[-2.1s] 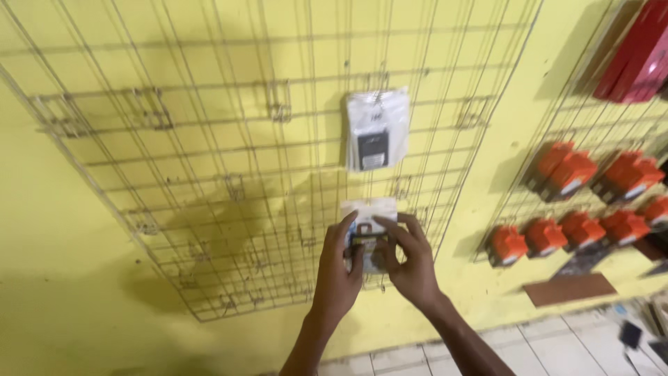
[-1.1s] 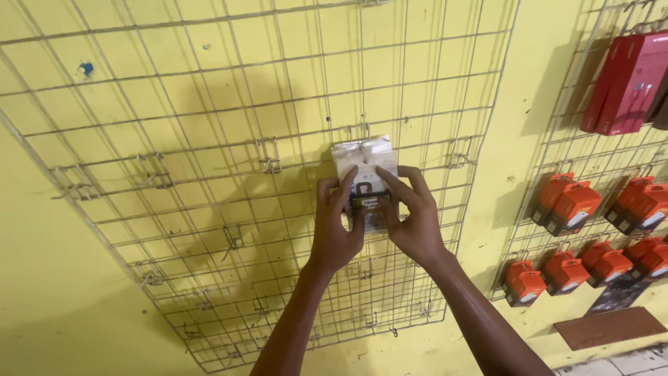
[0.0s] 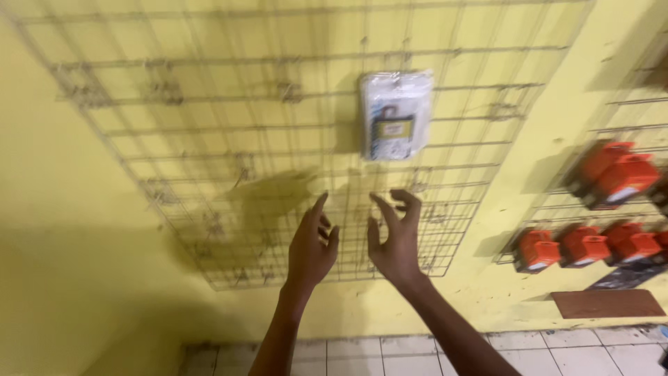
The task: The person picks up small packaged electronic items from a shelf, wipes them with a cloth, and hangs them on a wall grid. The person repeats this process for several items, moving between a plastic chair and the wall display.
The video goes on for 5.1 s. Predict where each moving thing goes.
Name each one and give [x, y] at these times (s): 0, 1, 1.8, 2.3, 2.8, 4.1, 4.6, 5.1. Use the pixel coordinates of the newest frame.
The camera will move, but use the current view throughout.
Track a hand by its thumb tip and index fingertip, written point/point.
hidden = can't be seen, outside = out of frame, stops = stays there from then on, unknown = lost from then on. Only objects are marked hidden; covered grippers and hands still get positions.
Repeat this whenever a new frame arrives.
white battery packet with blue label: hidden outside outside outside [348, 317] [357, 328] outside outside
dark grey cloth: hidden outside outside [195, 371] [349, 336] [359, 350] outside outside
left hand: [337, 230]/[326, 194] outside outside outside [329, 332]/[350, 315] [338, 335]/[366, 325] outside outside
right hand: [372, 220]/[372, 193] outside outside outside/[200, 363] [348, 362]/[355, 325] outside/[347, 341] outside outside

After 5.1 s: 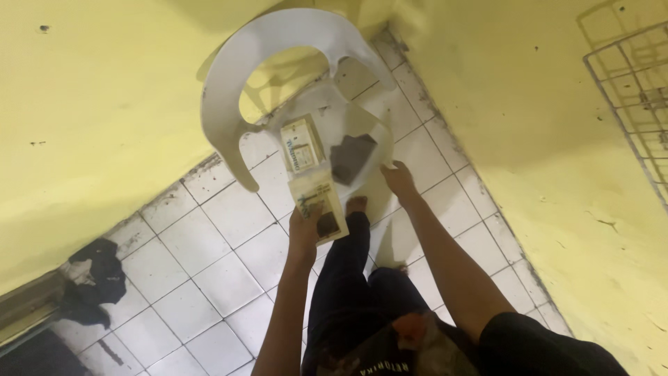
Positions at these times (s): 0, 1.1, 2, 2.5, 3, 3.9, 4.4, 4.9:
white battery packet with blue label: [318, 205] outside hidden hidden hidden hidden hidden hidden
white battery packet with blue lettering: [301, 144] [301, 144] [301, 144] [301, 144] [301, 144] [293, 142] [286, 143] [340, 187]
dark grey cloth: [352, 158] [352, 158] [352, 158] [352, 158] [352, 158] [331, 150] [333, 150] [314, 202]
left hand: [317, 205]/[320, 200] outside unknown
right hand: [380, 166]/[389, 162] outside unknown

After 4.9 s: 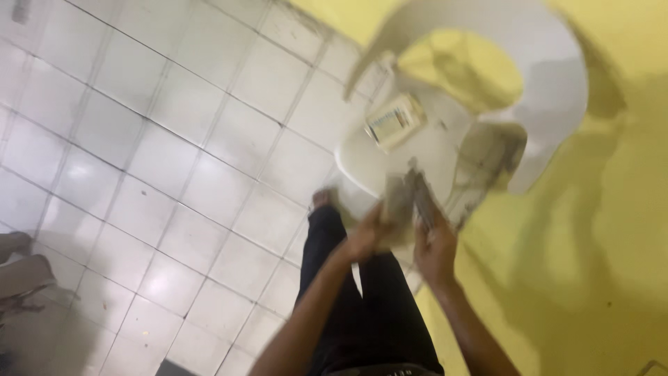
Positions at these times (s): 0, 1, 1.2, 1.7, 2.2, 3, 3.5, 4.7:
white battery packet with blue lettering: [397, 207] outside outside outside outside [302, 333] [345, 203] outside
dark grey cloth: [423, 198] [317, 374] [356, 373] outside outside [352, 338] [423, 235] [492, 263]
left hand: [390, 226]/[386, 201] [284, 352]/[269, 310] [234, 346]/[226, 314] [166, 349]/[214, 328] [226, 320]/[254, 271] [298, 298]/[310, 284] [331, 193]/[327, 191] outside
right hand: [421, 218]/[426, 191] outside/[315, 327] outside/[373, 330] outside outside [340, 331]/[340, 310] [429, 233]/[431, 224] outside

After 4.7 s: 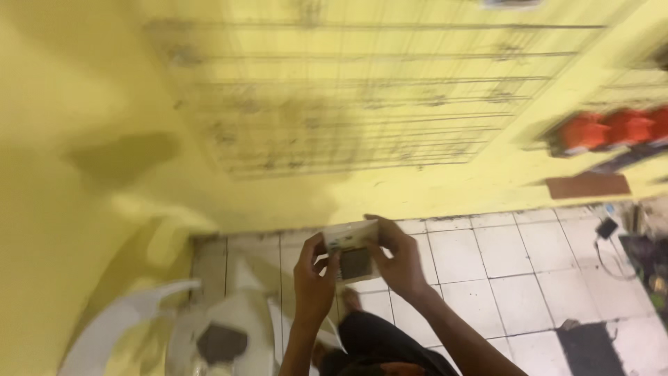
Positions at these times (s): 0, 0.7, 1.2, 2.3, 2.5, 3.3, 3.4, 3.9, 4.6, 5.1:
white battery packet with blue lettering: [353, 252] [457, 10] outside outside stops
white battery packet with blue lettering: outside outside outside outside outside outside outside [230, 374] [325, 194] [401, 196]
dark grey cloth: [221, 344] [221, 344] [221, 344] [221, 344] [221, 344] [196, 357] [210, 349] [256, 305] [369, 220] [502, 152]
left hand: [339, 250]/[329, 233] outside outside [318, 155]/[311, 137] [245, 272]/[236, 265] outside outside outside [302, 215]/[336, 192] [393, 170]/[414, 153]
right hand: [368, 240]/[368, 214] outside outside [363, 152]/[358, 139] [301, 230]/[295, 228] [225, 362]/[218, 331] [233, 350]/[230, 328] [277, 302]/[268, 285] [363, 256]/[344, 226] [479, 173]/[458, 161]

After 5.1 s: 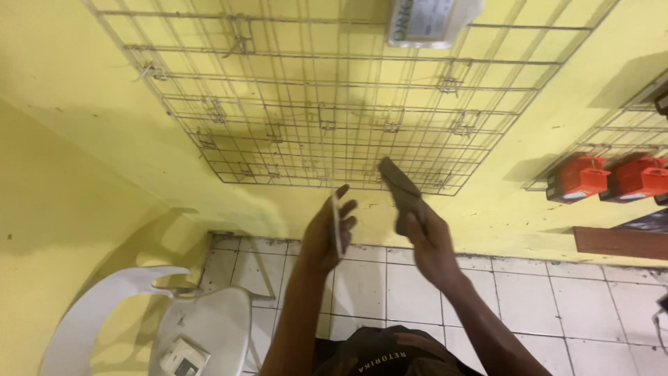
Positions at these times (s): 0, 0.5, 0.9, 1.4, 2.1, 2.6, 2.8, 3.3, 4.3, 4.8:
white battery packet with blue lettering: [337, 225] [330, 178] [316, 185] [200, 299] [164, 371] [187, 316] [222, 249] [331, 144] [349, 32] outside
dark grey cloth: [403, 195] [346, 214] [315, 222] [204, 293] [209, 306] [190, 317] stops
left hand: [321, 199]/[345, 184] [323, 182]/[350, 160] [303, 203]/[343, 176] [211, 291]/[179, 290] outside [183, 314]/[193, 317] [211, 242]/[217, 239] [322, 136]/[315, 110] [324, 39]/outside [242, 216]/[235, 199]
right hand: [405, 212]/[393, 196] [338, 272]/[336, 214] [309, 269]/[310, 214] [229, 298]/[227, 288] [223, 300]/[226, 296] [243, 283]/[243, 289] [254, 236]/[250, 237] [352, 155]/[379, 113] [361, 43]/outside [287, 196]/[282, 181]

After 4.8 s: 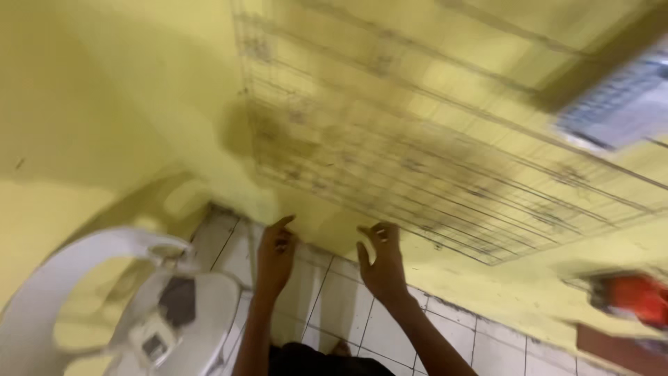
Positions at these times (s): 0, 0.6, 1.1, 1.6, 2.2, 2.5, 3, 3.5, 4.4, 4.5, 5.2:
white packet with black battery: [153, 341] [153, 341] [161, 299] [217, 281] [375, 190] [418, 205] [372, 234] [241, 253] [130, 250] [143, 273] [217, 292]
dark grey cloth: [178, 300] [178, 300] [182, 264] [219, 237] [379, 232] [447, 240] [477, 220] [293, 248] [118, 289] [139, 263] [194, 244]
left hand: [294, 238]/[293, 217] [176, 304]/[151, 301] [178, 308]/[149, 303] [223, 296]/[206, 281] [337, 226]/[366, 197] [408, 228]/[405, 208] [355, 240]/[375, 223] [254, 256]/[236, 236] [85, 292]/[124, 261] [124, 290]/[149, 266] [201, 302]/[209, 293]
right hand: [359, 245]/[360, 227] [209, 274]/[204, 265] [194, 275]/[205, 259] [236, 246]/[226, 231] [375, 263]/[384, 219] [448, 247]/[436, 238] [469, 230]/[451, 220] [294, 261]/[284, 268] [126, 321]/[116, 279] [143, 287]/[140, 250] [251, 252]/[243, 252]

